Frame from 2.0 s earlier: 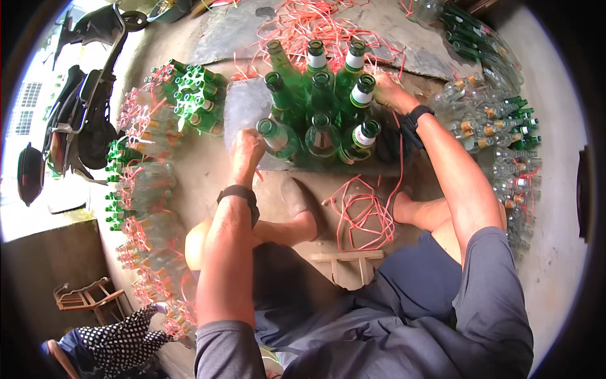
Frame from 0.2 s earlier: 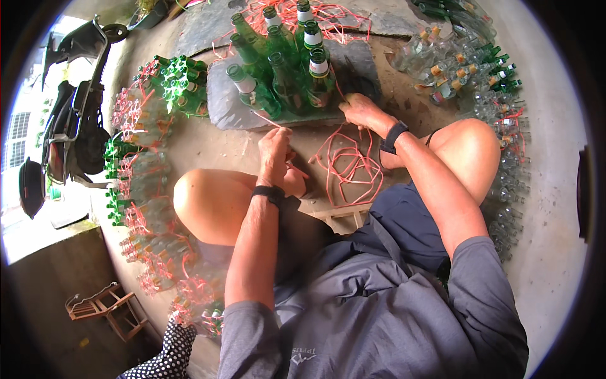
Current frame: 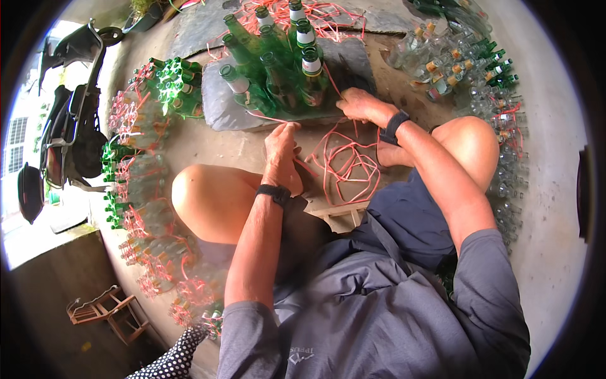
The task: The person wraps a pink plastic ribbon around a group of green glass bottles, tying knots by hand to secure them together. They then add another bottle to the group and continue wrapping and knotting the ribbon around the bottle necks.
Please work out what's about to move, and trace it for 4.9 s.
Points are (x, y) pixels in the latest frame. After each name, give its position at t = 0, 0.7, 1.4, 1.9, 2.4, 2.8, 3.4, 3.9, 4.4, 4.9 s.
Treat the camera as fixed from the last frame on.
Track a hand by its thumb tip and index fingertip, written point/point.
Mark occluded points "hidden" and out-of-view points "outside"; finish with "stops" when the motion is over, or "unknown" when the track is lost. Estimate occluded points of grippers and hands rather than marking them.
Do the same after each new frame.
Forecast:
pink plastic ribbon: (331, 131) (341, 140) (339, 128) (334, 137) (324, 127) (334, 125) (335, 125) (333, 117) (332, 122) (338, 115)
left hand: (292, 125)/(298, 126) (305, 116)/(311, 117) (309, 117)/(313, 118) (304, 119)/(309, 121) (306, 121)/(312, 122) (319, 116)/(325, 119) (325, 117)/(334, 120) (329, 114)/(334, 119) (326, 114)/(326, 118) (331, 111)/(329, 112)
right hand: (337, 107)/(345, 108) (372, 80)/(382, 78) (354, 111)/(360, 114) (345, 119)/(347, 123) (338, 115)/(339, 123) (338, 136)/(339, 140) (337, 144)/(337, 147) (339, 122)/(335, 128) (342, 119)/(342, 124) (352, 112)/(351, 122)

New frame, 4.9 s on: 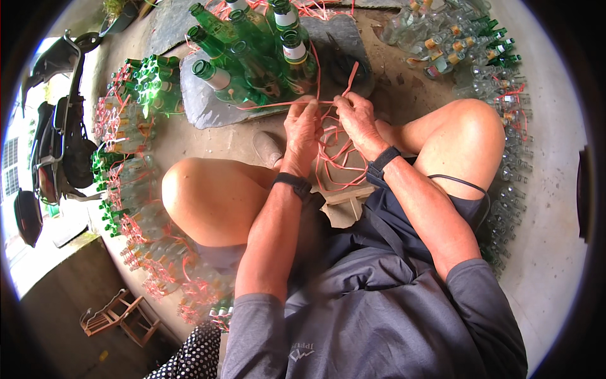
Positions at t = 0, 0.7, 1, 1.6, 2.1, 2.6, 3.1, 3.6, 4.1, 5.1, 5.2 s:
pink plastic ribbon: (323, 103) (324, 94) (322, 96) (320, 93) (322, 94) (317, 90) (313, 92) (315, 93) (316, 95) (316, 100) (316, 101)
right hand: (338, 98)/(338, 109) (326, 83)/(329, 90) (325, 86)/(325, 92) (326, 90)/(324, 96) (331, 92)/(326, 94) (332, 77)/(331, 74) (335, 82)/(335, 79) (328, 88)/(328, 85) (327, 85)/(325, 83) (329, 89)/(329, 87) (328, 89)/(328, 87)

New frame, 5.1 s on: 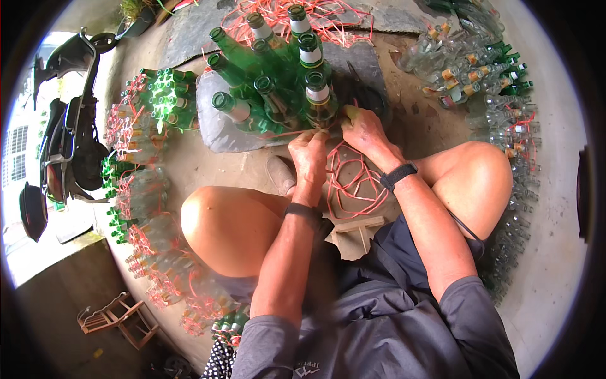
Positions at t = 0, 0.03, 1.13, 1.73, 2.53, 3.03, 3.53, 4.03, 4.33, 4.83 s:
left hand: (324, 129)/(325, 131) (324, 129)/(324, 131) (331, 135)/(339, 141) (326, 134)/(330, 134) (330, 135)/(330, 129) (331, 132)/(329, 128) (332, 131)/(331, 130) stops
right hand: (345, 120)/(345, 117) (345, 120)/(345, 117) (337, 128)/(338, 133) (339, 130)/(338, 135) (336, 129)/(333, 133) (337, 129)/(331, 133) (337, 128)/(335, 135) (338, 125)/(338, 131) (342, 123)/(338, 127) (337, 125)/(332, 128)

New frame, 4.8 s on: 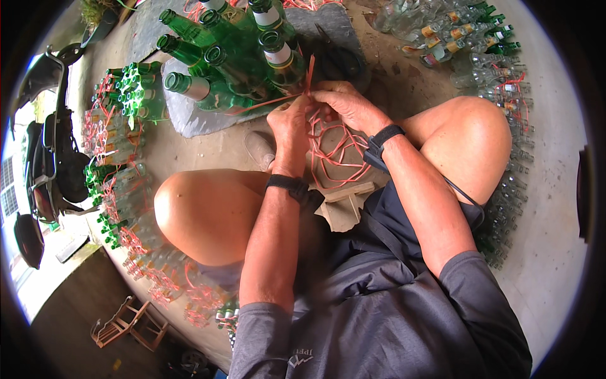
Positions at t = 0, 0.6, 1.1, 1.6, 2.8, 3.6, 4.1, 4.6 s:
left hand: (308, 96)/(306, 102) (309, 97)/(307, 106) (301, 99)/(304, 103) (298, 101)/(298, 104) (298, 101)/(301, 104) (289, 113)/(289, 108) (163, 54)/(164, 45) (204, 51)/(204, 42)
right hand: (311, 91)/(306, 95) (311, 93)/(308, 98) (311, 84)/(308, 93) (317, 76)/(312, 82) (315, 79)/(309, 88) (318, 26)/(317, 22) (278, 26)/(278, 11) (263, 33)/(275, 23)

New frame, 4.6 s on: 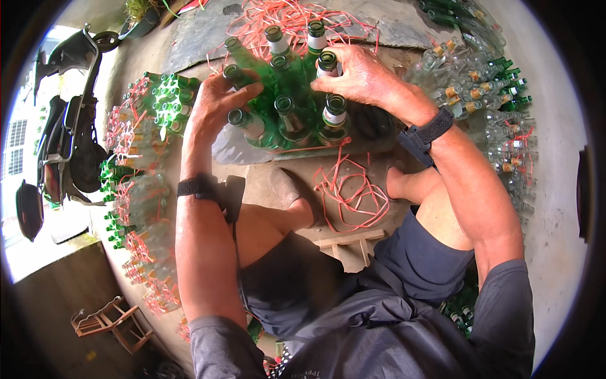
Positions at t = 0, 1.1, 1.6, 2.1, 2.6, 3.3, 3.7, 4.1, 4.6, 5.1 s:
green glass bottle: (249, 89) (234, 95) (234, 94) (229, 96) (231, 95) (235, 94) (236, 94) (235, 94) (235, 92) (231, 91)
green bottle with white neck label: (327, 81) (336, 79) (339, 77) (342, 78) stops
dark green glass bottle: (285, 81) (285, 81) (285, 81) (285, 81) (285, 81) (285, 81) (286, 85) (279, 87) (270, 95) (270, 94)
left hand: (260, 88)/(258, 78) (244, 89)/(240, 87) (242, 89)/(237, 89) (238, 90)/(236, 90) (240, 91)/(237, 88) (244, 92)/(240, 89) (247, 93)/(243, 87) (247, 91)/(241, 91) (248, 91)/(243, 88) (254, 74)/(246, 61)
right hand: (315, 83)/(325, 75) (333, 75)/(336, 64) (335, 74)/(339, 64) (338, 73)/(342, 63) (337, 78)/(339, 66) (326, 62)/(337, 45) (280, 74)/(290, 50) (272, 70)/(282, 58) (257, 75)/(265, 60) (271, 77)/(272, 67)

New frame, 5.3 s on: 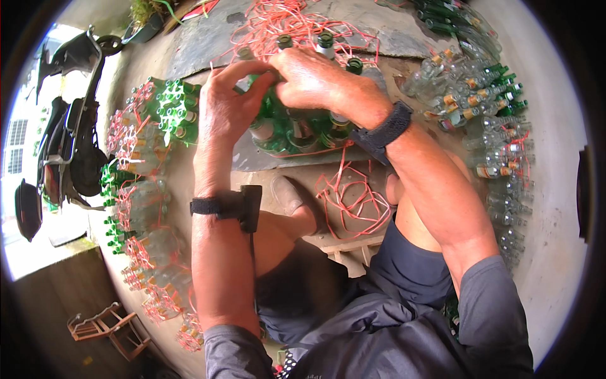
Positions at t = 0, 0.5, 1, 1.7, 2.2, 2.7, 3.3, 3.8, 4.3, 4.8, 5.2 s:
green glass beer bottle: hidden (469, 190) (469, 190) (466, 190) (488, 138) (430, 18) (304, 60) (309, 62) (323, 64) (326, 72) (326, 78)
left hand: (274, 78)/(268, 66) (252, 81)/(250, 67) (253, 74)/(249, 64) (271, 77)/(266, 66) (274, 76)/(268, 66) (282, 72)/(274, 64) (279, 74)/(272, 64) stops
right hand: (287, 85)/(282, 77) (277, 81)/(282, 78) (470, 102)/(472, 102) (463, 186)/(469, 187) (519, 134)/(520, 134) unknown

